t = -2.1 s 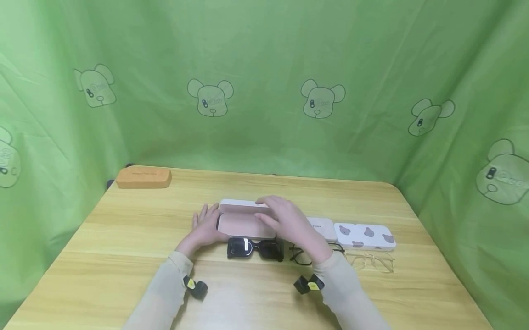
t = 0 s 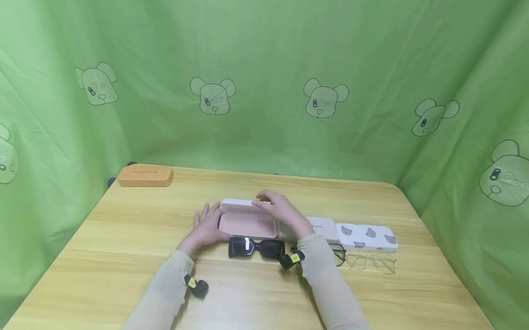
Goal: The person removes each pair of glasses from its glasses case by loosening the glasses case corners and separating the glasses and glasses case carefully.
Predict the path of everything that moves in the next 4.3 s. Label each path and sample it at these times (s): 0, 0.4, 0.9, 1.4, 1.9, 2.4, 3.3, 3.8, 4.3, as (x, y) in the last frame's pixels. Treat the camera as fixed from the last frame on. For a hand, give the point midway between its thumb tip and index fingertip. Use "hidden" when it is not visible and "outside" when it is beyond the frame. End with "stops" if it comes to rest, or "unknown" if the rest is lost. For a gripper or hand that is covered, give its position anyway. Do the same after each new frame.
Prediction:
right hand: (267, 199) (267, 200) (267, 202) (265, 205) (265, 207) (265, 211) (265, 217) (264, 220) (264, 221)

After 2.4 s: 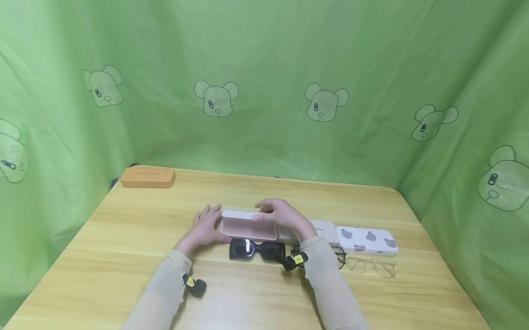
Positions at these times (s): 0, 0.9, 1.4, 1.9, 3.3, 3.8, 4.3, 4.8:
left hand: (243, 225) (242, 224) (243, 225) (242, 225) (243, 226) (243, 226) (242, 225) (234, 217)
right hand: (267, 212) (266, 217) (266, 221) (265, 221) (264, 224) (263, 220) (265, 210) (267, 205)

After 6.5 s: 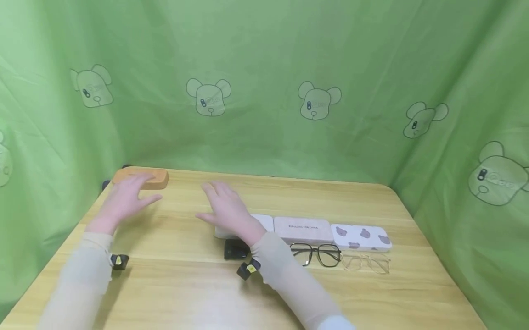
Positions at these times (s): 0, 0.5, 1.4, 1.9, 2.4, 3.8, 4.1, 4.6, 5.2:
left hand: (173, 184) (160, 176) (154, 178) (158, 178) (156, 179) (151, 181) (153, 182) (155, 183) (160, 182)
right hand: (215, 198) (196, 189) (182, 187) (181, 192) unknown

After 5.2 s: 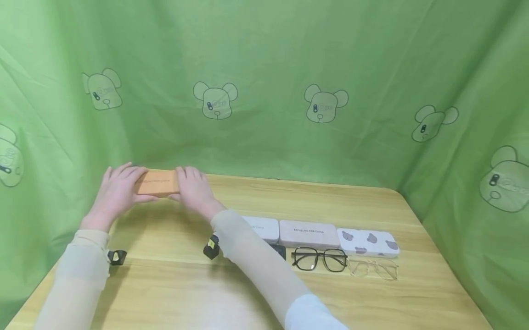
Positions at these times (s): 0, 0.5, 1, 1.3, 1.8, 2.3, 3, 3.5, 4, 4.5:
orange glasses case: (156, 182) (164, 185) (169, 195) (171, 203) (175, 211) (181, 217) (187, 221) stops
left hand: (166, 184) (173, 186) (176, 193) (175, 199) (177, 210) (183, 218) (189, 219) (192, 221) (194, 221) (189, 220)
right hand: (188, 181) (196, 186) (202, 197) (206, 204) (209, 212) (214, 218) (219, 223) (222, 225) (223, 226) (218, 221)

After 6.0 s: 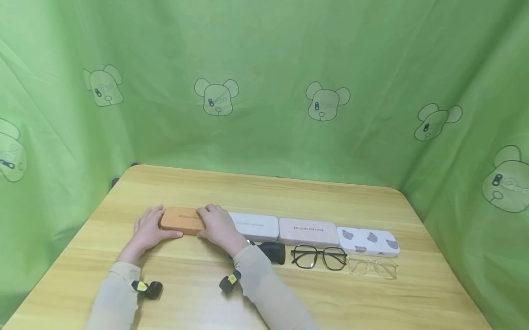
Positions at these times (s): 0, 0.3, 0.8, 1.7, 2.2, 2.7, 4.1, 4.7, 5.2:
right hand: (212, 221) (211, 220) (210, 220) (211, 212) (211, 208) (212, 206) (209, 202) (203, 212) (206, 216)

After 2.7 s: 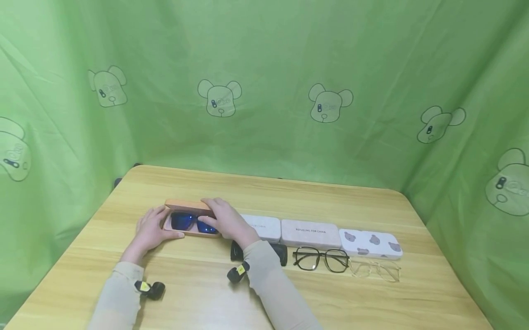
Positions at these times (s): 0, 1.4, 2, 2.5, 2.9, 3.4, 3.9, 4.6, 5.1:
right hand: (215, 207) (211, 202) (205, 213) (208, 217) stops

